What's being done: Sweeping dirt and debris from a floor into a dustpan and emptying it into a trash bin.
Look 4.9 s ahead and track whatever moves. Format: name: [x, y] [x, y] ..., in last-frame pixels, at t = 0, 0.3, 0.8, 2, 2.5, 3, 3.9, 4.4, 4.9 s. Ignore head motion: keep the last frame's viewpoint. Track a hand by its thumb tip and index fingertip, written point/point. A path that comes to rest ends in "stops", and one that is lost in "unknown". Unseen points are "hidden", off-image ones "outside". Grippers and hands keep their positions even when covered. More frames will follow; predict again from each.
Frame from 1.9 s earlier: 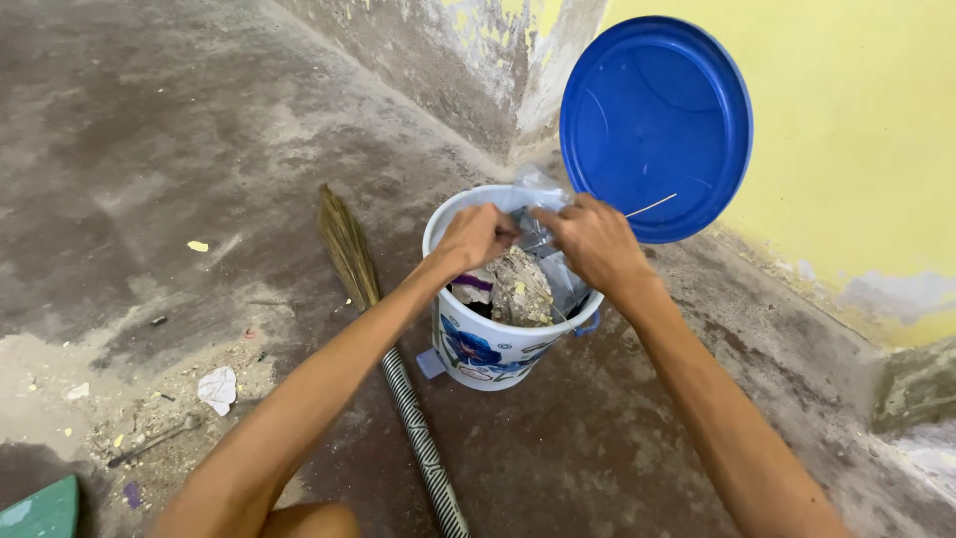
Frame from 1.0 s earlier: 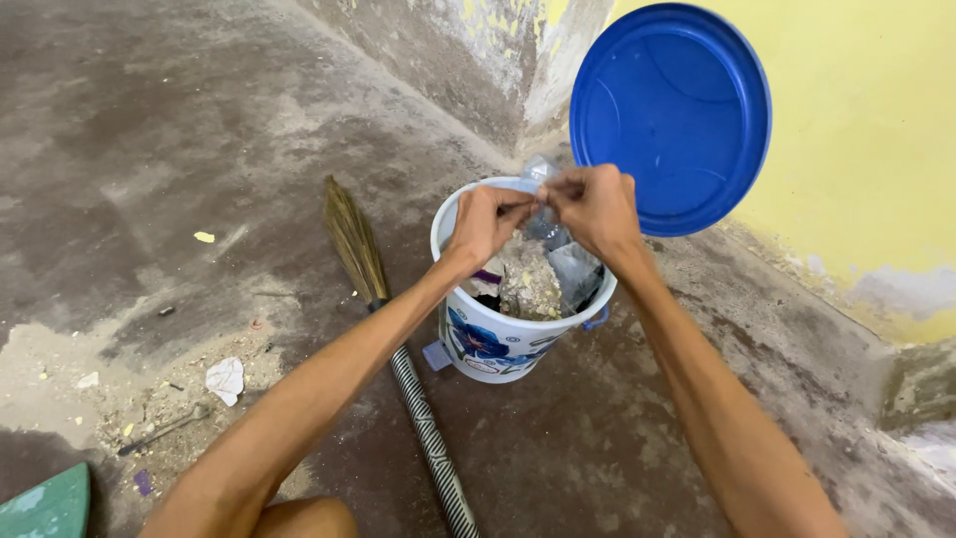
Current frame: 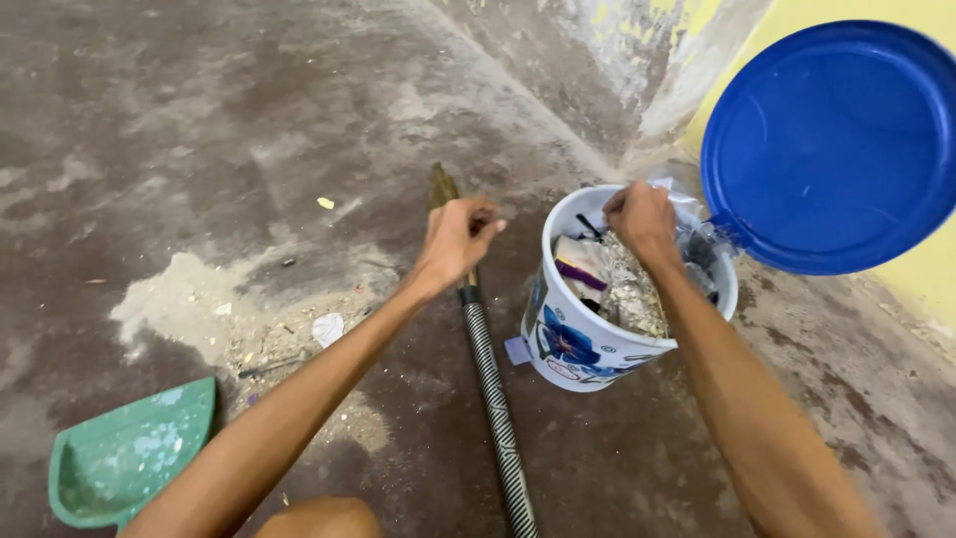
grass broom with striped handle: [480, 336] [480, 336] [480, 336] [385, 267] [346, 284] [381, 223] [236, 362] outside [91, 455]
green plastic dustpan: [128, 454] [128, 454] [128, 454] outside outside outside outside outside outside
left hand: [501, 222]/[495, 208] [395, 285]/[390, 275] [174, 454]/[152, 445] [94, 504]/[77, 521] [99, 498]/[84, 515] [104, 500]/[95, 514] [58, 518]/[51, 534] outside outside
right hand: [612, 213]/[606, 208] [493, 228]/[486, 222] [451, 340]/[472, 314] [431, 302]/[417, 257] [390, 341]/[404, 305] [398, 241]/[400, 216] [304, 423]/[308, 356] [13, 519]/[26, 458] [142, 510]/[181, 427]

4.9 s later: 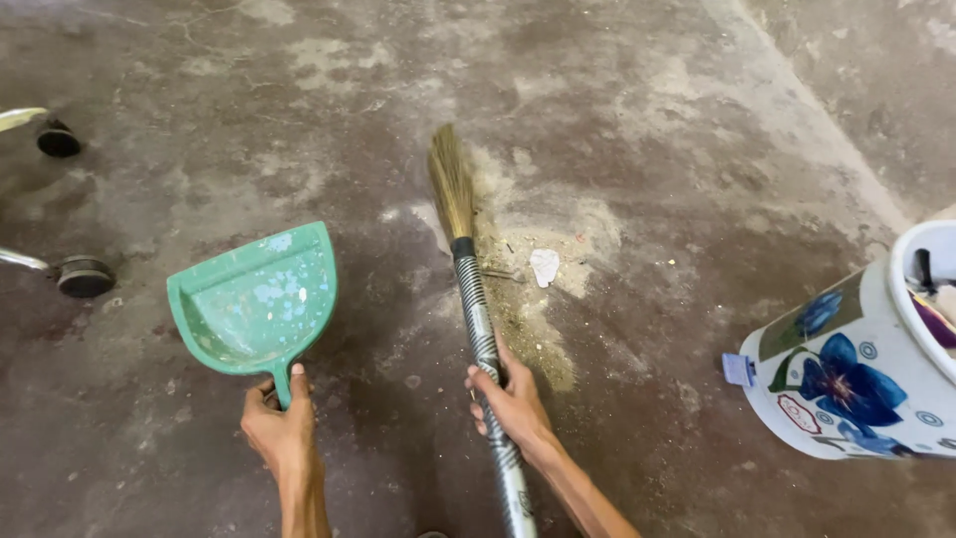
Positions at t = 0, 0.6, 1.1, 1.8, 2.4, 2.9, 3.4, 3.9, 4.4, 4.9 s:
grass broom with striped handle: [478, 314] [578, 233] [608, 299] [505, 327] [544, 350] [555, 353] [532, 325] [527, 336] [584, 409] [628, 333]
green plastic dustpan: [257, 303] [287, 316] [305, 314] [291, 319] [298, 323] [265, 310] [309, 315] [311, 319] [251, 337] [260, 338]
left hand: [299, 370]/[285, 378] [321, 381]/[308, 389] [327, 369]/[313, 380] [315, 381]/[304, 390] [311, 381]/[298, 394] [289, 378]/[276, 390] [324, 378]/[315, 388] [329, 380]/[320, 391] [289, 393]/[276, 410] [291, 395]/[282, 408]
right hand: [470, 376]/[499, 325] [607, 270]/[599, 229] [654, 330]/[620, 291] [515, 394]/[528, 344] [569, 424]/[578, 368] [589, 389]/[584, 349] [535, 346]/[536, 321] [529, 358]/[519, 321] [560, 410]/[558, 394] [605, 330]/[616, 328]

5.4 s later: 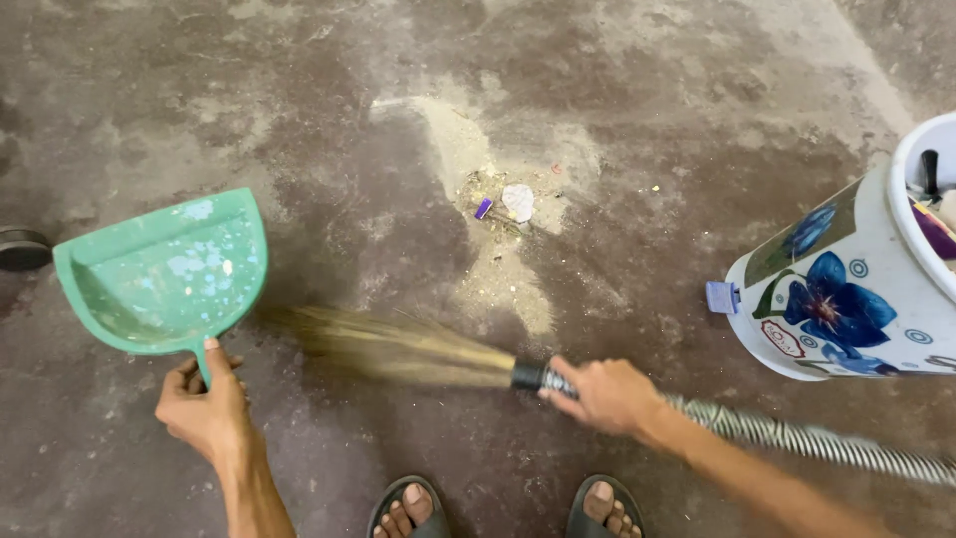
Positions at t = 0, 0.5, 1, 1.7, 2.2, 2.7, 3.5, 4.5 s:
grass broom with striped handle: [583, 389] [608, 337] [662, 347] [634, 336] [614, 349] [545, 304] [574, 311] [591, 307]
green plastic dustpan: [167, 273] [186, 267] [276, 254] [342, 241] [383, 221] [444, 191] [435, 201] [357, 171]
white paper scrap: [517, 202] [517, 202] [517, 202] [517, 202] [517, 202] [479, 203] [420, 205] [340, 200]
left hand: [208, 340]/[214, 357] [224, 337]/[222, 349] [290, 325]/[286, 334] [311, 298]/[281, 287] [324, 240]/[317, 227] [390, 195]/[386, 179] [387, 254]/[376, 242] [338, 242]/[323, 234]
right hand: [548, 392]/[562, 382] [589, 337]/[601, 329] [638, 348]/[665, 339] [630, 339]/[639, 348] [613, 366]/[620, 354] [549, 293]/[541, 299] [581, 324]/[578, 316] [596, 331]/[591, 318]

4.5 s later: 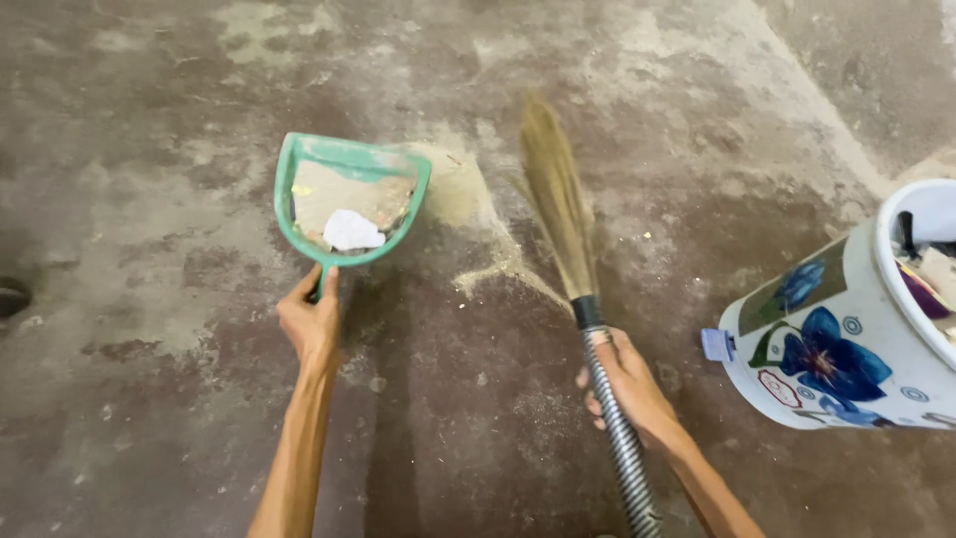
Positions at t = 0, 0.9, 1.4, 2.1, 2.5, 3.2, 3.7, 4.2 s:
grass broom with striped handle: [590, 321] [462, 306] [582, 326] [600, 281] [551, 276] [509, 307] [572, 292] [480, 307]
green plastic dustpan: [350, 200] [280, 295] [333, 293] [392, 219] [407, 202] [400, 207] [391, 201] [273, 249]
white paper scrap: [351, 230] [271, 328] [322, 327] [367, 235] [384, 209] [382, 214] [370, 229] [275, 276]
left hand: [334, 271]/[317, 264] [270, 370]/[250, 369] [312, 364]/[295, 362] [341, 243]/[332, 235] [357, 211]/[347, 201] [353, 226]/[347, 216] [348, 264]/[339, 252] [279, 323]/[264, 316]
right hand: [598, 345]/[590, 332] [448, 299]/[460, 264] [574, 344]/[585, 296] [585, 280]/[606, 244] [537, 268]/[547, 240] [513, 330]/[525, 288] [569, 300]/[583, 271] [471, 319]/[484, 275]

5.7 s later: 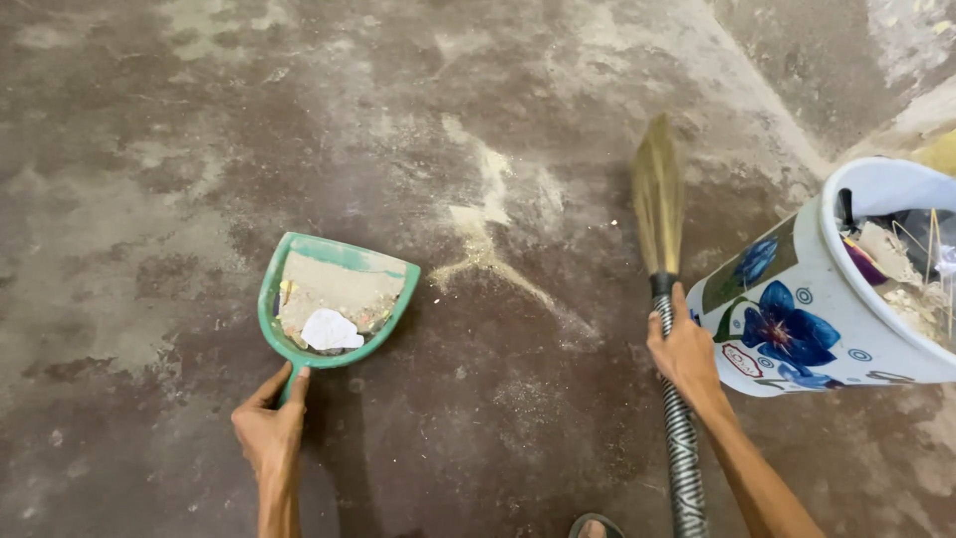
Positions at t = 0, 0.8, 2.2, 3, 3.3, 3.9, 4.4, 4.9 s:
grass broom with striped handle: [666, 311] [662, 354] [611, 339] [590, 300] [652, 315] [635, 352] [495, 370] [572, 359]
green plastic dustpan: [336, 300] [355, 304] [343, 304] [341, 312] [343, 312] [360, 323] [307, 339] [313, 339]
white paper scrap: [330, 330] [343, 334] [332, 336] [328, 345] [328, 345] [341, 354] [292, 376] [296, 373]
left hand: [303, 370]/[282, 364] [320, 370]/[293, 368] [307, 372]/[279, 370] [298, 378]/[274, 375] [301, 380]/[274, 376] [306, 382]/[281, 374] [257, 416]/[233, 413] [260, 411]/[239, 406]
right hand: [654, 318]/[681, 285] [662, 356]/[687, 318] [628, 383]/[615, 312] [595, 313]/[567, 261] [666, 349]/[638, 278] [644, 378]/[620, 313] [497, 393]/[501, 343] [573, 381]/[580, 333]

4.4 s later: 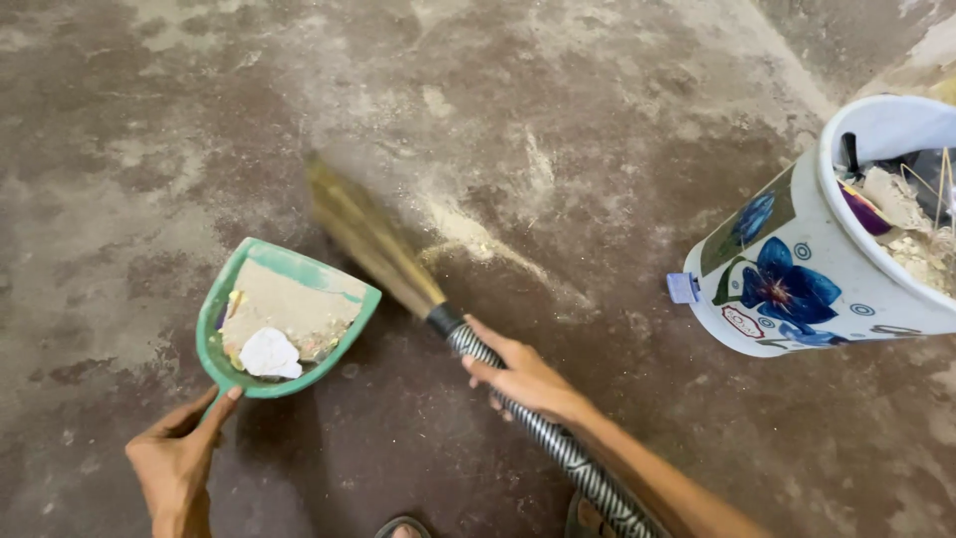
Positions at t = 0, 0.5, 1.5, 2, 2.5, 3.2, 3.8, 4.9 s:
grass broom with striped handle: [468, 344] [546, 332] [546, 305] [592, 309] [674, 383] [628, 318] [581, 322] [525, 342]
green plastic dustpan: [284, 318] [291, 318] [326, 297] [352, 290] [359, 301] [359, 285] [404, 240] [371, 256]
white paper scrap: [270, 354] [275, 352] [310, 329] [336, 319] [342, 332] [337, 310] [380, 253] [345, 271]
left hand: [234, 392]/[214, 390] [238, 388]/[220, 384] [276, 361]/[259, 357] [299, 352]/[279, 348] [308, 360]/[289, 356] [305, 333]/[280, 329] [352, 251]/[334, 240] [315, 272]/[295, 259]
right hand: [468, 366]/[475, 317] [544, 352]/[555, 305] [536, 317]/[529, 266] [581, 320]/[576, 276] [659, 387]/[675, 367] [625, 325]/[631, 315] [579, 324]/[588, 297] [532, 349]/[537, 317]

